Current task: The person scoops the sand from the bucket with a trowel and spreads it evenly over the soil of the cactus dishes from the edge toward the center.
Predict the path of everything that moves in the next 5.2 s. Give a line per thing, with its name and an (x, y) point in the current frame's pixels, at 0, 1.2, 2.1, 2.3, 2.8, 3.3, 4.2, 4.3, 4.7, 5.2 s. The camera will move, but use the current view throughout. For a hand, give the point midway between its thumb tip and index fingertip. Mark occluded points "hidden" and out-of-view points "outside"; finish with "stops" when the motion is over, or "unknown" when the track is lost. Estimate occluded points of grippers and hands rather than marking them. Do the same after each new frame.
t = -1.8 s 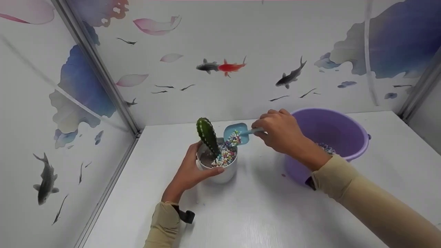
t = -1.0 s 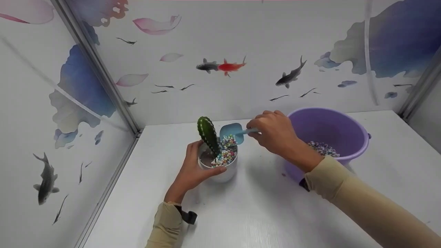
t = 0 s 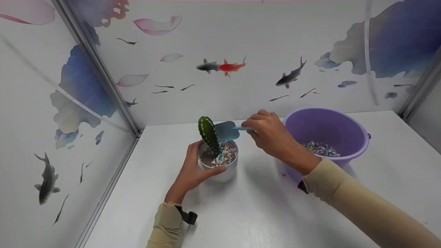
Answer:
light blue plastic trowel: (233, 130) (262, 117) (321, 118) (321, 125) (319, 135) (320, 137) (314, 146) stops
left hand: (219, 153) (199, 135) (250, 142) (262, 142) (285, 146) (299, 147) stops
right hand: (248, 131) (281, 120) (340, 122) (341, 128) (336, 134) (333, 134) (328, 145) (325, 147) (326, 151) (323, 152)

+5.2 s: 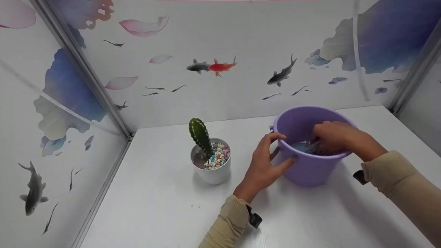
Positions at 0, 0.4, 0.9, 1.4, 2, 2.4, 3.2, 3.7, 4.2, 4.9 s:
light blue plastic trowel: (306, 147) (306, 148) (306, 147) (305, 145) (309, 141) (314, 134) (310, 130) (301, 129) (285, 131) (264, 135)
left hand: (293, 149) (293, 149) (293, 148) (293, 148) (293, 147) (293, 147) (288, 145) (271, 144) (245, 152) (196, 151)
right hand: (316, 150) (313, 153) (316, 149) (316, 146) (324, 141) (331, 136) (328, 134) (320, 132) (304, 133) (281, 136)

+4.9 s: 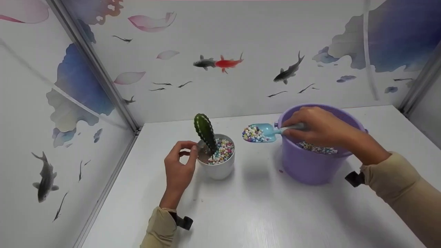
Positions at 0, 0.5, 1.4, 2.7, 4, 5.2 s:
light blue plastic trowel: (269, 132) (262, 133) (247, 136) (242, 144) (239, 149) (240, 150)
left hand: (201, 146) (205, 140) (212, 153) (215, 153) stops
right hand: (285, 133) (279, 132) (264, 136) (259, 142) (255, 148) (257, 149)

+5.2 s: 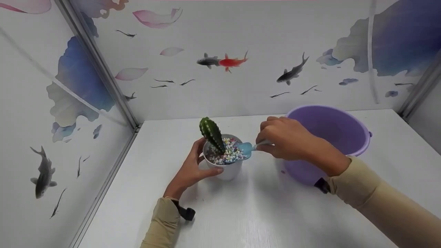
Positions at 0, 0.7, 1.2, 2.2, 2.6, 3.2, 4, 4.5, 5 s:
light blue plastic trowel: (244, 149) (243, 150) (244, 151) (243, 154) (243, 156) (242, 157) (239, 159) (233, 156) (235, 160)
white pot with cactus: (223, 157) (223, 157) (224, 158) (227, 158) (229, 159) stops
left hand: (218, 153) (221, 154) (220, 154) (223, 155) (226, 155) stops
right hand: (261, 149) (261, 149) (261, 150) (259, 154) (259, 155) (259, 156) (254, 158) stops

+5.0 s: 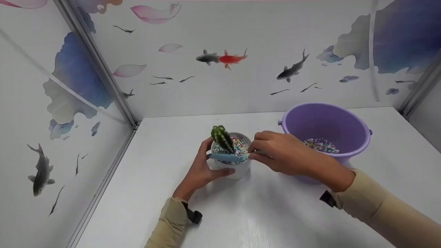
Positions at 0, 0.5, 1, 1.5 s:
light blue plastic trowel: (234, 158) (249, 152) (261, 147) (264, 135)
right hand: (253, 157) (268, 151) (280, 147) (281, 135)

